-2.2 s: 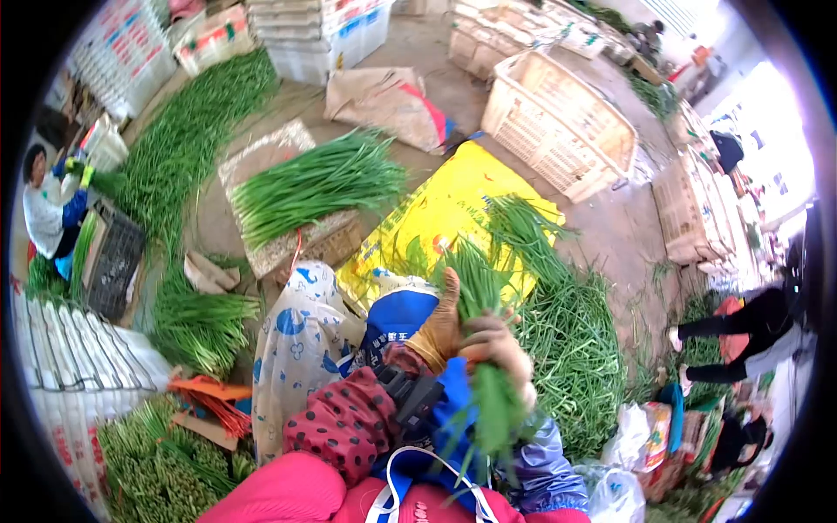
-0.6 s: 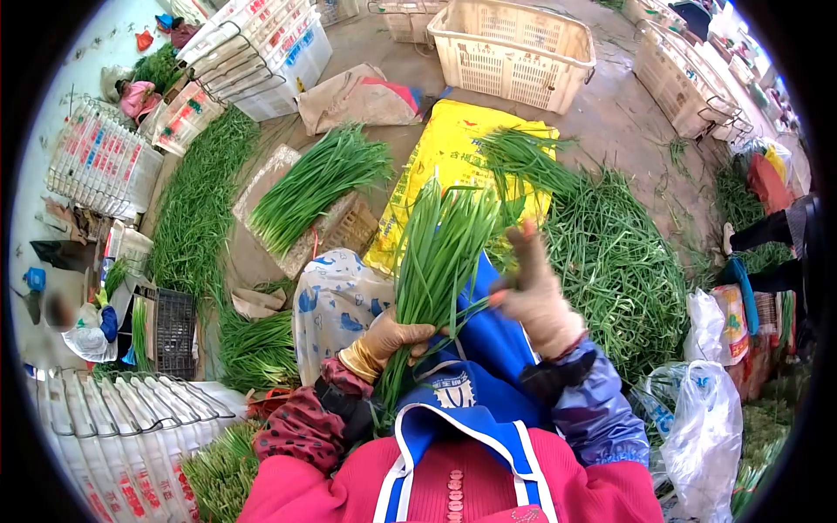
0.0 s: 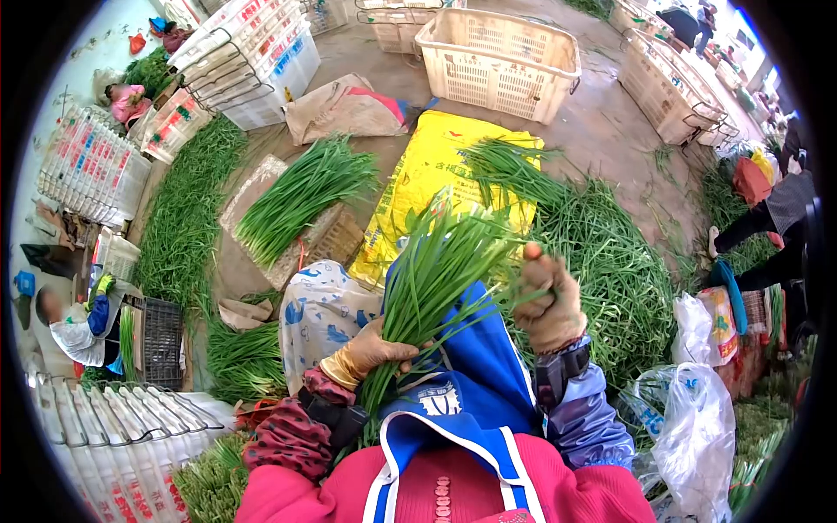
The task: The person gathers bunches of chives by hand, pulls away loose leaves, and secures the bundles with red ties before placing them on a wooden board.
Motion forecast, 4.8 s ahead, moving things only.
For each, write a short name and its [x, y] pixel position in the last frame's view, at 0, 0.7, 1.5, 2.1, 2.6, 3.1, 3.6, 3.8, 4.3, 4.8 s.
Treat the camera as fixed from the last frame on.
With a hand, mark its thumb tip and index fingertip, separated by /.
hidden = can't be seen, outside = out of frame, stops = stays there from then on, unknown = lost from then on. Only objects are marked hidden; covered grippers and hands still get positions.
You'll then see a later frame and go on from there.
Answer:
bunch of green chives: [421, 294] [450, 327] [459, 339] [467, 347] [440, 313] [428, 334] stops
left hand: [421, 351]/[428, 331] [422, 377]/[432, 356] [428, 378]/[443, 339] [422, 376]/[439, 344] [392, 328]/[431, 304] [394, 340]/[432, 324] [395, 349]/[432, 332] [394, 351]/[433, 334] [397, 351]/[434, 331] [390, 352]/[425, 333]
right hand: [564, 253]/[535, 253] [554, 298]/[559, 281] [553, 306]/[543, 280] [534, 320]/[520, 301] [548, 316]/[541, 299] [585, 289]/[596, 270] [540, 287]/[549, 293] [537, 262]/[540, 263] [499, 277]/[497, 277] [555, 251]/[559, 236]

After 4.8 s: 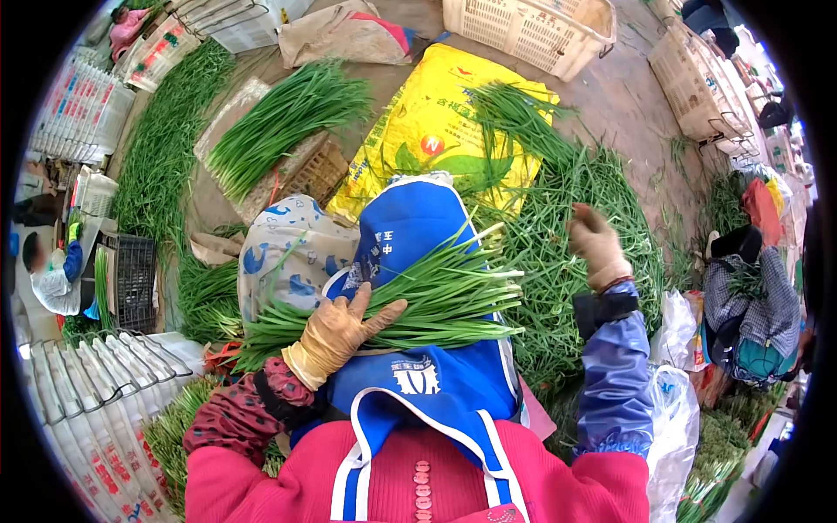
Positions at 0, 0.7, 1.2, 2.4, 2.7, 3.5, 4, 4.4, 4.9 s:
bunch of green chives: [403, 306] [437, 305] [443, 293] [411, 317] [420, 311] [418, 317] [421, 314] [425, 312] [417, 311]
left hand: [362, 317]/[405, 301] [426, 308]/[408, 270] [415, 327]/[427, 294] [406, 292]/[414, 290] [417, 319]/[419, 301] [412, 337]/[418, 323] [407, 325]/[413, 310] [402, 321]/[410, 306] [398, 322]/[405, 302]
right hand: [567, 224]/[572, 208] [505, 266]/[503, 261] [595, 205]/[592, 196] [488, 259]/[480, 244] [506, 230]/[502, 222] [488, 279]/[476, 267] [592, 207]/[590, 200] [507, 324]/[498, 292] [516, 306]/[531, 288]

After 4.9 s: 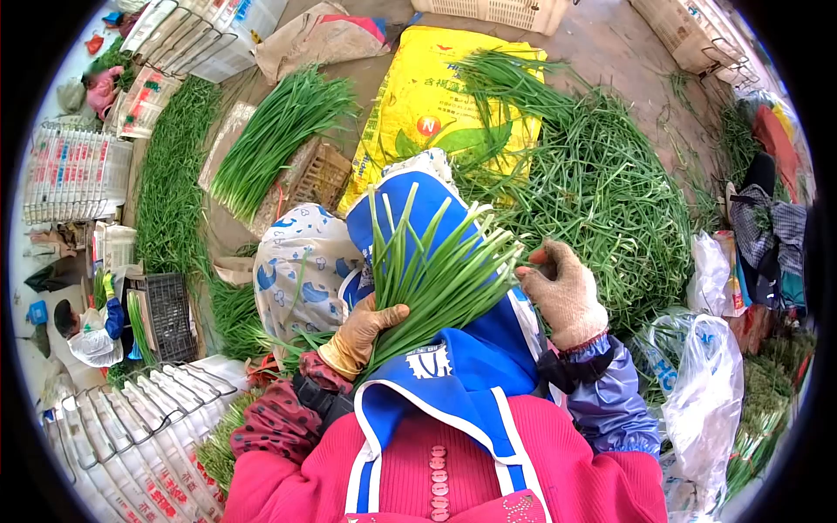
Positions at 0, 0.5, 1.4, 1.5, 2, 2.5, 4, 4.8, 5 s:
bunch of green chives: [425, 294] [423, 298] [428, 300] [421, 304] [420, 320] hidden [211, 243] [212, 198] [252, 150]
left hand: [405, 308]/[413, 287] [407, 313]/[416, 293] [404, 309]/[422, 293] [389, 295]/[422, 291] [426, 309]/[431, 308] [353, 263]/[345, 227] [99, 230]/[111, 187] [97, 198]/[101, 184] [132, 217]/[160, 175]
right hand: [524, 273]/[538, 252] [504, 291]/[493, 265] [573, 286]/[591, 233] [523, 325]/[526, 257] [441, 276]/[430, 210] unknown

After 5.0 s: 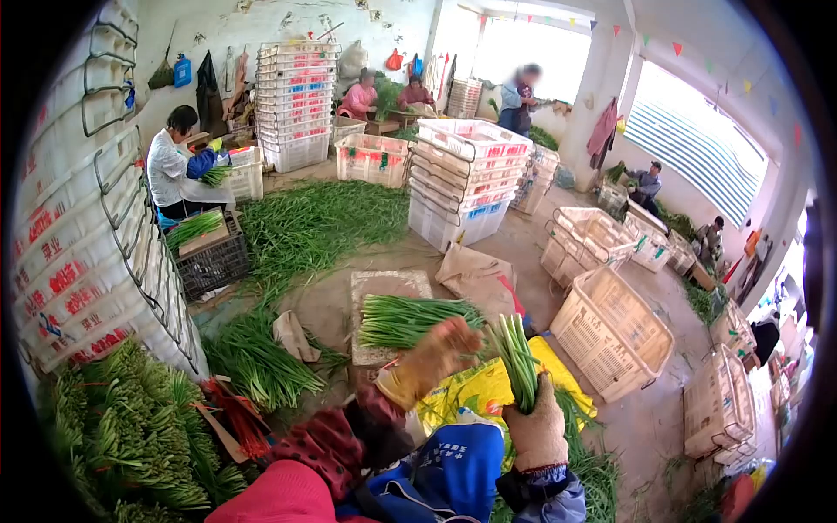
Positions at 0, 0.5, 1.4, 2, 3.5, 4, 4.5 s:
bunch of green chives: [523, 382] [460, 383] [462, 371] [465, 446] [467, 456] [475, 460] [478, 471]
left hand: [458, 325]/[467, 321] [446, 321]/[450, 314] [465, 330]/[473, 316] [496, 428]/[505, 419] [501, 436]/[506, 431] [507, 447]/[515, 441] [496, 455]/[509, 445]
right hand: [508, 408]/[542, 376] [477, 456]/[501, 413] [451, 418]/[507, 355] [486, 404]/[488, 363] [500, 413]/[505, 391] [498, 403]/[494, 388] [486, 422]/[480, 398]

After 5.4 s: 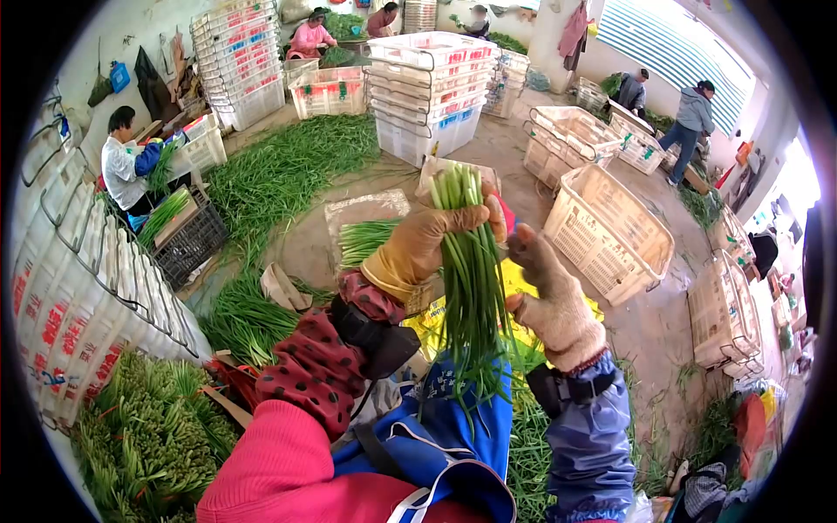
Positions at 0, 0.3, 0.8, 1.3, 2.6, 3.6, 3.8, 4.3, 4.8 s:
bunch of green chives: [471, 275] [455, 278] [508, 277] [538, 304] [540, 342] [460, 299] [467, 313] [421, 242] [387, 243]
left hand: [482, 210]/[488, 188] [455, 215]/[471, 196] [469, 261]/[477, 284] [467, 294]/[469, 308] [475, 267]/[483, 267] [469, 272]/[470, 268] [443, 267]/[442, 261] [352, 291]/[347, 287] [377, 270]/[383, 250]
right hand: [501, 301]/[522, 230] [440, 326]/[433, 294] [500, 309]/[510, 272] [545, 324]/[555, 294] [516, 325]/[516, 311] [458, 340]/[492, 269] [476, 346]/[488, 300] [428, 254]/[422, 230] [388, 250]/[379, 234]

